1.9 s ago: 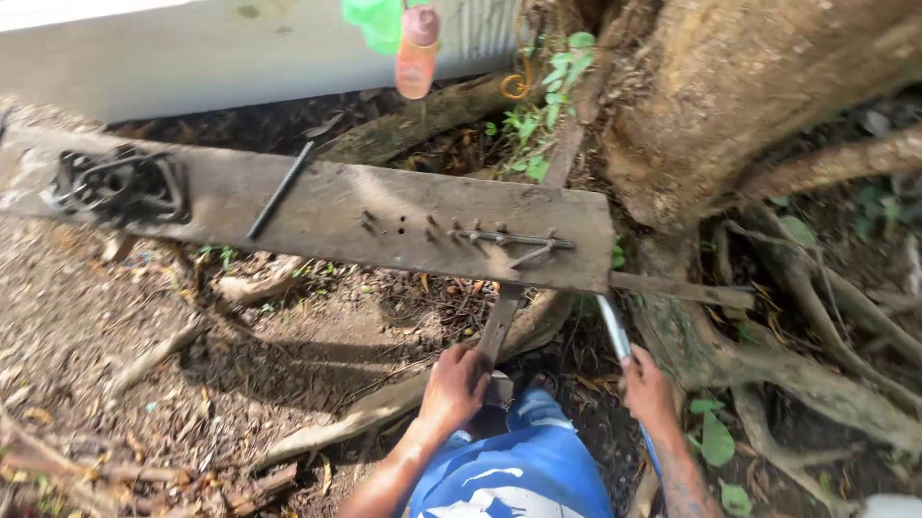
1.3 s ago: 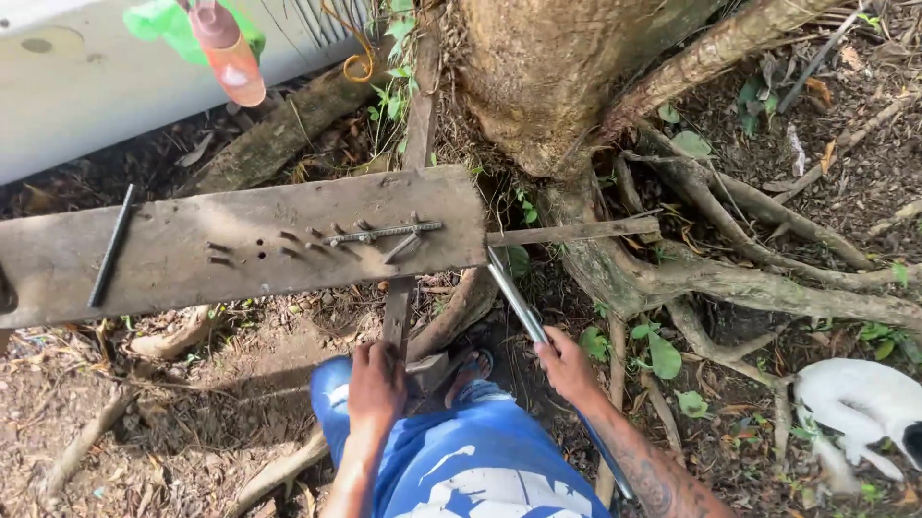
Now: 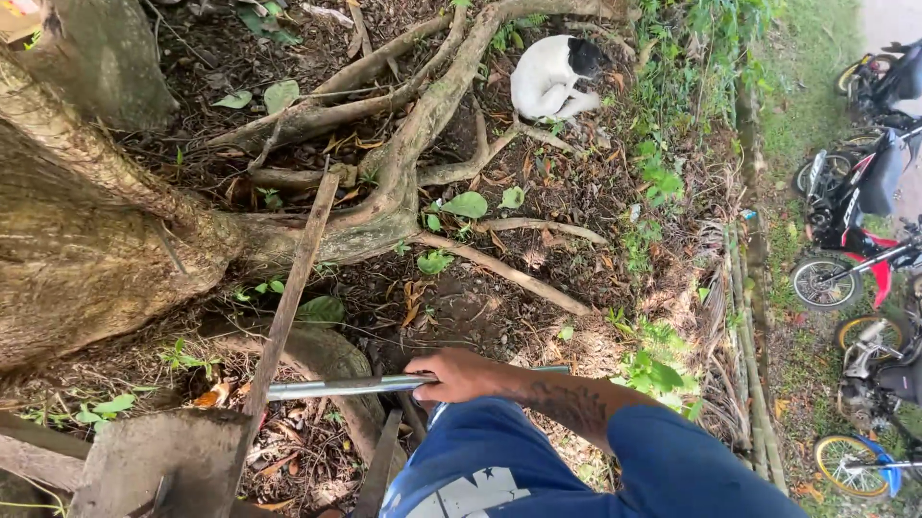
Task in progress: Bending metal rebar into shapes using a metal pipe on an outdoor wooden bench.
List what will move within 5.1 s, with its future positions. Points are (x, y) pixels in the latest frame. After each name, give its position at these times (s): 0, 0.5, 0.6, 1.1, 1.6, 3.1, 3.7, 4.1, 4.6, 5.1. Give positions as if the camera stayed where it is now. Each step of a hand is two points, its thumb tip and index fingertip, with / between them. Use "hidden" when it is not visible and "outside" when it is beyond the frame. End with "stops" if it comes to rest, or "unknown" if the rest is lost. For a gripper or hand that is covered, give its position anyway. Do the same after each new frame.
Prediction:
long silver metal pipe: (418, 381) (411, 415) (404, 435) (281, 407) (193, 403) (153, 381) (175, 405) (196, 400) (199, 410) (208, 408)
right hand: (418, 398)/(408, 382) (421, 430)/(410, 418) (410, 450)/(391, 434) (281, 433)/(248, 432) (209, 406)/(176, 428) (166, 387)/(143, 414) (182, 411)/(159, 437) (206, 405)/(180, 427) (212, 411)/(180, 439) (220, 404)/(196, 421)

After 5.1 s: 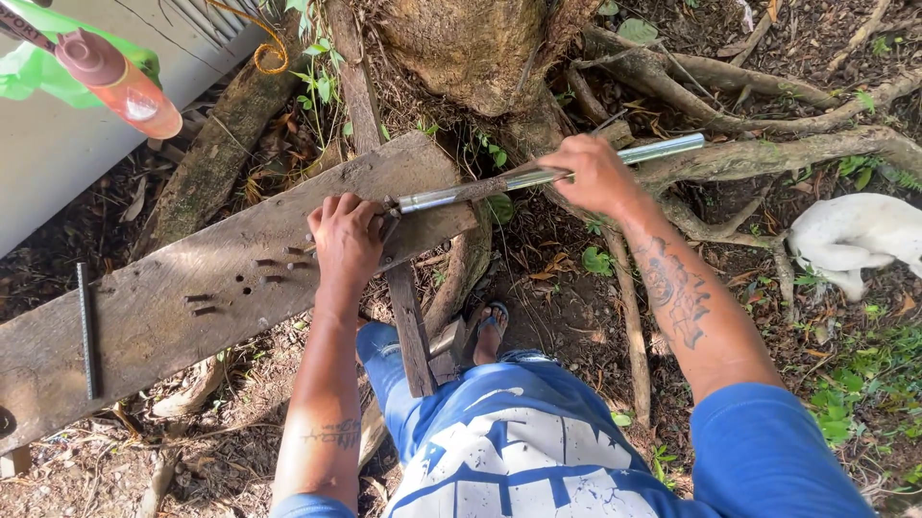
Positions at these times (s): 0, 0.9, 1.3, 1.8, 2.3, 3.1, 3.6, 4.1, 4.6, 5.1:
long silver metal pipe: (549, 173) (545, 168) (562, 178) (571, 179) (576, 178) (574, 171) (576, 170) (577, 167) (579, 165) (583, 153)
short ribbed steel rebar: (359, 222) (354, 222) (367, 244) (372, 242) (378, 244) (373, 240) (374, 239) (379, 208) (382, 213) (392, 206)
left hand: (376, 216)/(378, 207) (369, 224)/(370, 212) (391, 235)/(386, 228) (388, 241)/(390, 230) (387, 240)/(394, 228) (383, 236)/(391, 224) (385, 235)/(392, 224) (333, 268)/(332, 256) (337, 242)/(331, 222) (331, 238)/(335, 222)
right hand: (553, 180)/(537, 171) (653, 149)/(660, 147) (649, 155)/(667, 151) (655, 159)/(674, 158) (661, 161)/(676, 157) (654, 155)/(674, 155) (659, 156)/(678, 156) (680, 152)/(695, 157) (681, 152)/(696, 152) (693, 128)/(711, 126)

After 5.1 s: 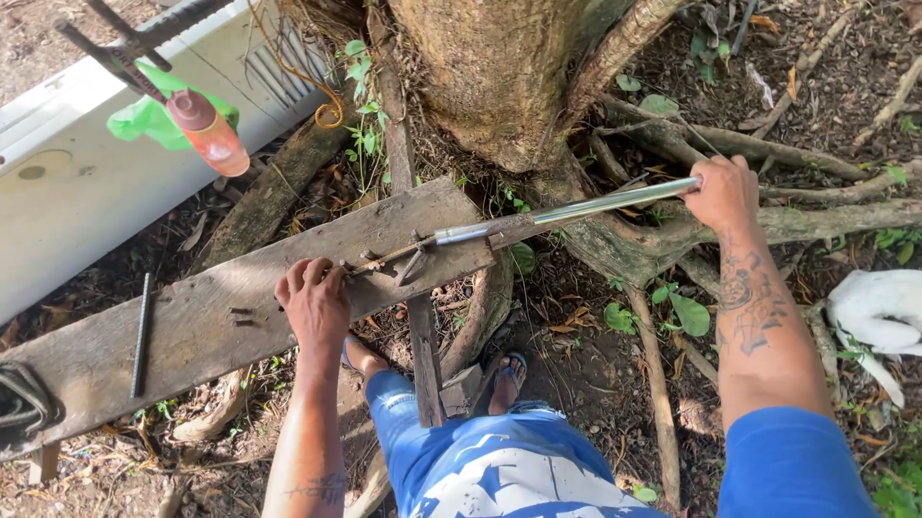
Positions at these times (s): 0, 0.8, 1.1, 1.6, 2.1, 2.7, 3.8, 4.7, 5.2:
long silver metal pipe: (579, 210) (591, 197) (589, 201) (581, 203) (568, 205) (563, 208) (557, 212) (549, 206) (542, 202)
short ribbed steel rebar: (393, 256) (402, 251) (400, 251) (399, 252) (391, 258) (393, 252) (393, 248) (396, 240) (394, 220)
left hand: (336, 283)/(341, 269) (337, 288)/(344, 268) (333, 284)/(342, 266) (337, 286)/(343, 266) (340, 283)/(345, 267) (343, 286)/(346, 266) (339, 273)/(342, 262) (373, 270)/(346, 253) (363, 242)/(348, 242)
right hand: (682, 189)/(699, 188) (696, 167)/(709, 168) (688, 173)/(706, 173) (679, 175)/(696, 174) (667, 173)/(684, 173) (671, 189)/(676, 188) (651, 201)/(663, 197) (646, 183)/(653, 184) (630, 196)/(639, 200)

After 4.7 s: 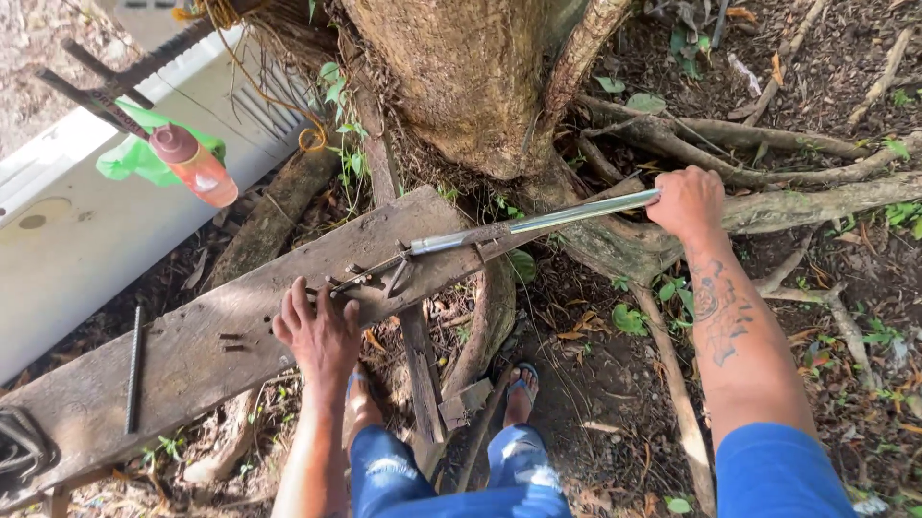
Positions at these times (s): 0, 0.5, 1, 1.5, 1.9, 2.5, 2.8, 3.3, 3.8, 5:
long silver metal pipe: (547, 220) (540, 216) (539, 258) (547, 260) (545, 268) (548, 272) (535, 270) (511, 267) (499, 285) (502, 253)
short ribbed steel rebar: (376, 269) (376, 247) (374, 248) (378, 247) (376, 247) (386, 270) (369, 244) (360, 249) (349, 260) (365, 184)
left hand: (353, 302)/(324, 285) (345, 270)/(328, 270) (345, 273)/(327, 279) (343, 271)/(329, 273) (347, 277)/(325, 283) (519, 336)/(508, 305) (636, 330)/(650, 295) (650, 353)/(663, 307) (647, 334)/(635, 330) (627, 378)/(620, 373)
right hand: (653, 192)/(662, 193) (636, 206)/(647, 210) (646, 275)/(652, 283) (645, 279)/(659, 294) (646, 293)/(652, 298) (646, 296)/(659, 301) (659, 295)/(654, 282) (694, 270)/(665, 265) (683, 280)/(655, 277) (631, 320)/(621, 315)

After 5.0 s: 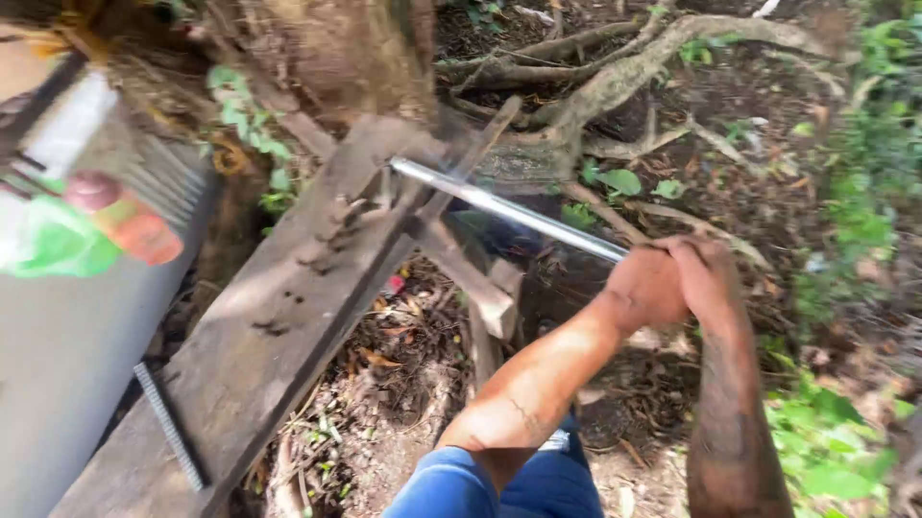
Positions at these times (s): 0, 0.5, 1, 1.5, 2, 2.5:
long silver metal pipe: (526, 217) (549, 211) (525, 221) (523, 227) (525, 234) (527, 242)
short ribbed steel rebar: (366, 187) (404, 153) (392, 153) (393, 157) (394, 163) (388, 172)
left hand: (685, 300)/(675, 297) (684, 311)/(671, 309) (665, 339)/(657, 338) (660, 346)/(657, 345) (667, 359)/(666, 354) (672, 361)/(673, 359)
right hand: (679, 244)/(663, 242) (678, 258)/(666, 260) (619, 283)/(602, 277) (622, 292)/(602, 287) (628, 302)/(611, 297) (632, 307)/(616, 301)

